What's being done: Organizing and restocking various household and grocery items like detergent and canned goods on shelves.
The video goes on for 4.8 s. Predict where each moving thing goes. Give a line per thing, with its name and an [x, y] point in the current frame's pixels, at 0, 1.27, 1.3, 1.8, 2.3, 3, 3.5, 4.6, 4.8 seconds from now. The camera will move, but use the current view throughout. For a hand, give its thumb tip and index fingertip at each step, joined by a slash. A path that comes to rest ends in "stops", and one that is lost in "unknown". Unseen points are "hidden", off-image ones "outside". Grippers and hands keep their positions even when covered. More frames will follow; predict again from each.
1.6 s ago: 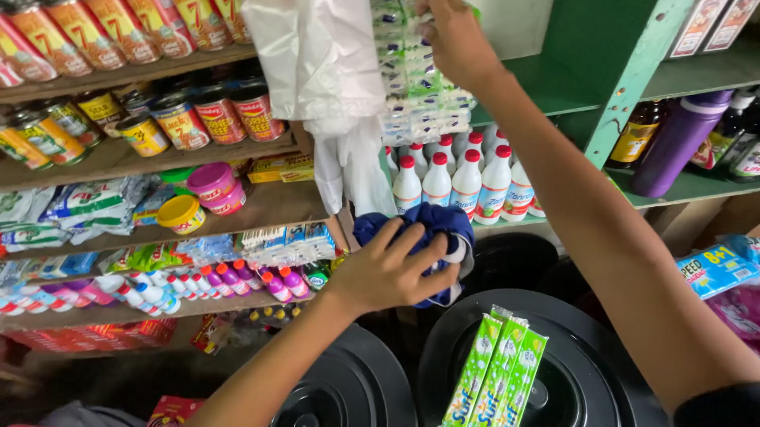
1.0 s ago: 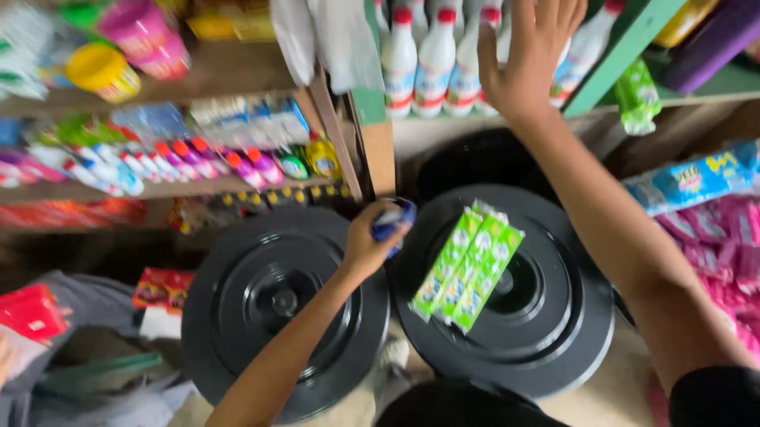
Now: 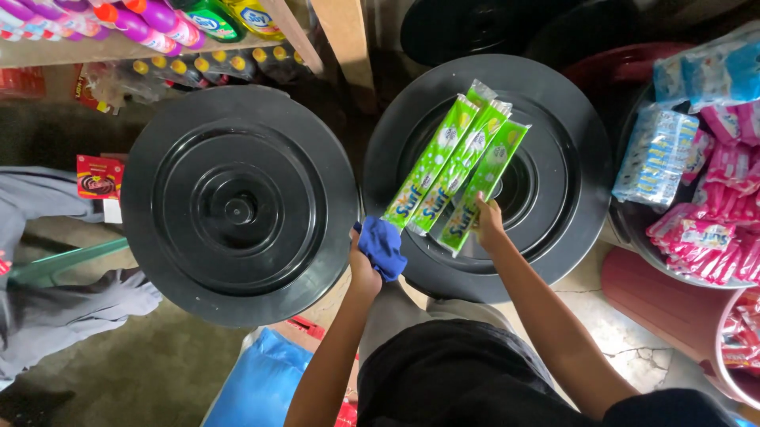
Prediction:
blue cleaning cloth: [381, 246] [519, 204] [507, 193] [525, 204] [362, 115] [261, 115] [239, 143] [329, 218] [329, 254]
long green Surf detergent bar: [481, 187] [502, 214] [501, 216] [516, 222] [442, 239] [347, 213] [277, 172] [390, 214] [470, 174]
left hand: [353, 228]/[371, 222] [555, 227]/[536, 195] [543, 211]/[522, 180] [558, 228]/[539, 190] [375, 108]/[368, 99] [265, 103]/[296, 43] [241, 176]/[282, 103] [352, 275]/[372, 236] [343, 293]/[377, 230]
right hand: [477, 192]/[479, 200] [522, 304]/[537, 221] [524, 311]/[532, 230] [531, 318]/[532, 234] [481, 332]/[469, 257] [372, 279]/[355, 238] [315, 257]/[326, 200] [408, 172]/[408, 150] [504, 132]/[509, 110]

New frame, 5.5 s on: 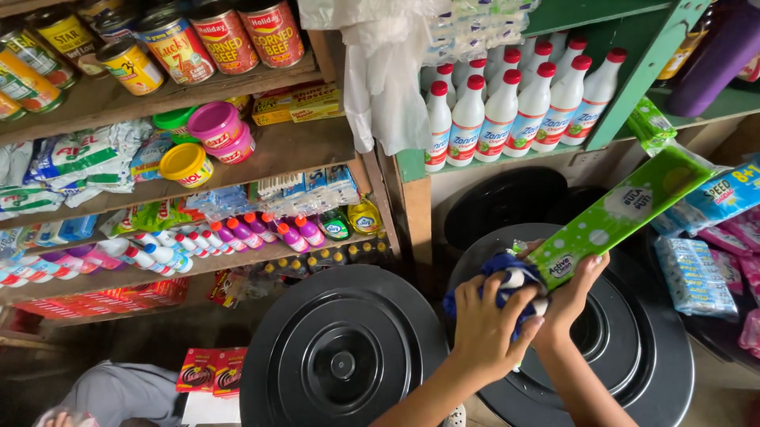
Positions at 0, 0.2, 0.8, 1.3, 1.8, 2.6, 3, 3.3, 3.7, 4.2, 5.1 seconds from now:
blue cleaning cloth: [501, 282] [523, 268] [564, 281] [580, 294] [573, 202] [583, 194] [471, 131] [505, 144] [504, 127] outside [446, 189]
long green Surf detergent bar: [600, 225] [608, 228] [671, 267] [630, 214] [572, 267] [622, 237] [553, 196] [561, 214] [566, 208] [608, 141] outside
left hand: [540, 317]/[535, 290] [555, 296]/[554, 269] [590, 312]/[583, 279] [602, 312]/[594, 293] [603, 212]/[586, 183] [619, 186]/[595, 169] [501, 132]/[471, 122] [533, 157]/[508, 132] [531, 115]/[516, 124] outside [458, 185]/[448, 166]
right hand: [590, 259]/[584, 235] [604, 269]/[586, 251] [696, 295]/[700, 256] [639, 215]/[632, 190] [616, 239]/[546, 239] [617, 293]/[609, 210] [607, 286]/[602, 235] [609, 289]/[617, 238] [605, 271]/[619, 229] [638, 241]/[648, 212] outside

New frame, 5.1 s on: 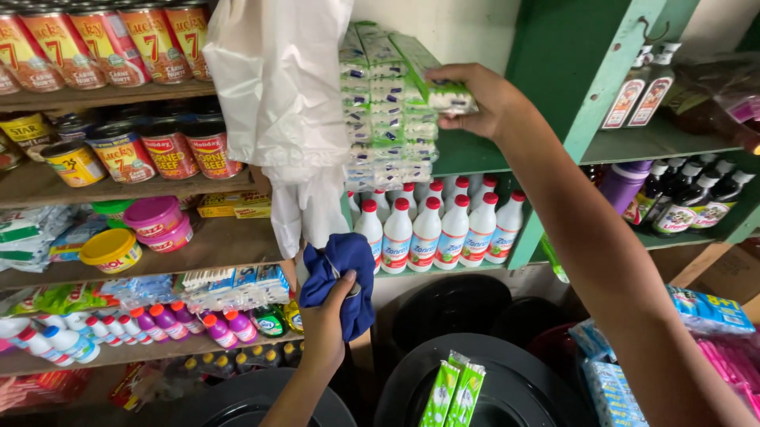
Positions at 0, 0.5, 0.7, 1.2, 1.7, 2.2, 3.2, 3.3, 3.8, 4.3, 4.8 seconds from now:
blue cleaning cloth: [341, 279] [318, 306] [328, 306] [351, 318] [388, 356] [411, 394] outside outside outside outside outside
long green Surf detergent bar: [427, 71] [425, 62] [416, 53] [410, 46] hidden hidden hidden hidden hidden hidden hidden
long green Surf detergent bar: [439, 397] [439, 397] [439, 397] [439, 397] [439, 397] [439, 397] [439, 397] [439, 397] [431, 388] [443, 393] [462, 406]
left hand: [350, 276]/[346, 259] [324, 300]/[319, 284] [332, 302]/[328, 282] [353, 310]/[355, 299] [388, 345]/[388, 345] [422, 410]/[406, 386] outside/[420, 417] outside/[418, 422] outside outside outside
right hand: [433, 71]/[425, 81] [439, 96]/[457, 66] [427, 85]/[435, 52] [414, 81]/[421, 46] [493, 185]/[496, 158] [486, 406]/[484, 403] [458, 421]/[461, 426] outside outside [461, 415]/[450, 422] [496, 402]/[460, 420]

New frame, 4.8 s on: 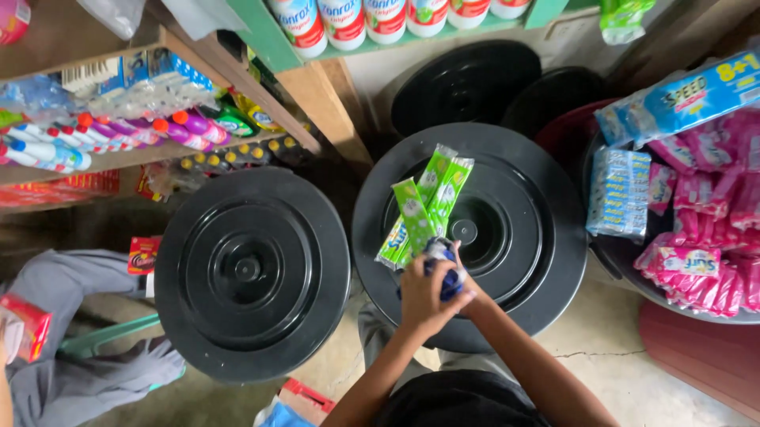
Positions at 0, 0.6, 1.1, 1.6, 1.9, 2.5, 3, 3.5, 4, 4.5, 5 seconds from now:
blue cleaning cloth: [444, 268] [442, 219] [409, 207] [367, 207] [318, 164] [357, 199] [410, 203] [526, 247] [588, 304] [600, 286] [587, 274]
long green Surf detergent bar: [423, 237] [414, 212] [396, 214] [391, 228] [387, 251] [403, 233] [419, 248] [542, 225] [661, 306] [737, 333] [720, 331]
left hand: [470, 288]/[447, 260] [453, 249]/[447, 229] [433, 236]/[415, 215] [412, 215]/[356, 197] [364, 164]/[303, 147] [377, 175]/[373, 180] [406, 209]/[422, 166] [556, 269]/[526, 220] [616, 344]/[615, 297] [634, 313]/[604, 282] [616, 289]/[598, 267]
right hand: [460, 233]/[421, 248] [474, 228]/[437, 218] [457, 244]/[414, 217] [397, 320]/[403, 249] [394, 334]/[402, 259] [421, 286]/[429, 244] [444, 314]/[432, 274] [558, 307]/[584, 297] outside [745, 349]/[756, 341] [703, 330]/[749, 339]

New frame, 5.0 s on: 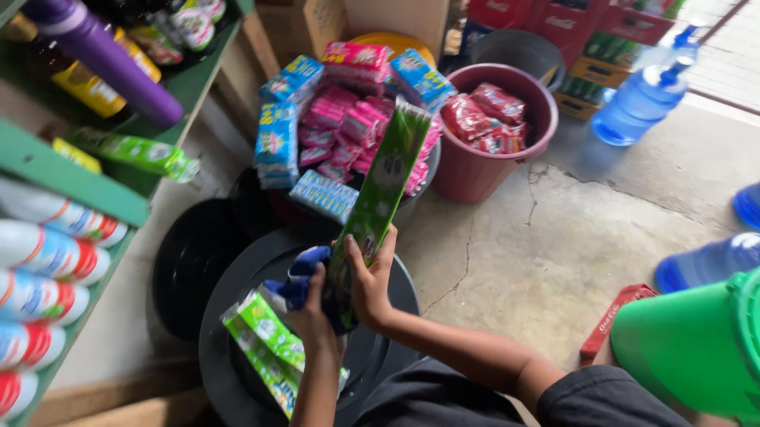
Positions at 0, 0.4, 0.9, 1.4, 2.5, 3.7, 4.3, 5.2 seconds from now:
blue cleaning cloth: [306, 282] [310, 334] [111, 405] outside outside hidden hidden outside
long green Surf detergent bar: [375, 217] [283, 263] [218, 385] outside outside hidden outside hidden
left hand: [320, 270]/[309, 269] [337, 323]/[292, 315] [166, 374]/[89, 400] outside outside unknown
right hand: [348, 241]/[368, 215] [274, 300]/[272, 262] [291, 418]/[191, 382] outside outside unknown

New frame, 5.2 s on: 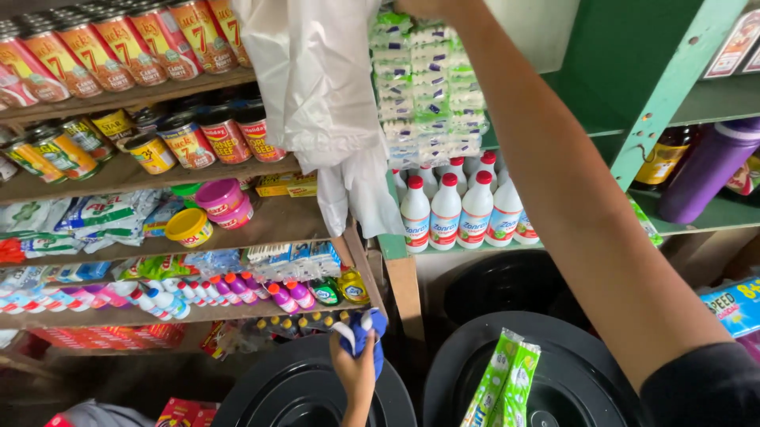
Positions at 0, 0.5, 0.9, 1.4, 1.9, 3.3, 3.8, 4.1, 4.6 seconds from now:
blue cleaning cloth: [362, 336] [410, 346] [423, 379] [480, 424] outside outside outside outside outside
left hand: [372, 334]/[352, 325] [420, 340]/[399, 326] [427, 367]/[409, 365] outside/[463, 422] outside/[501, 414] outside outside outside outside

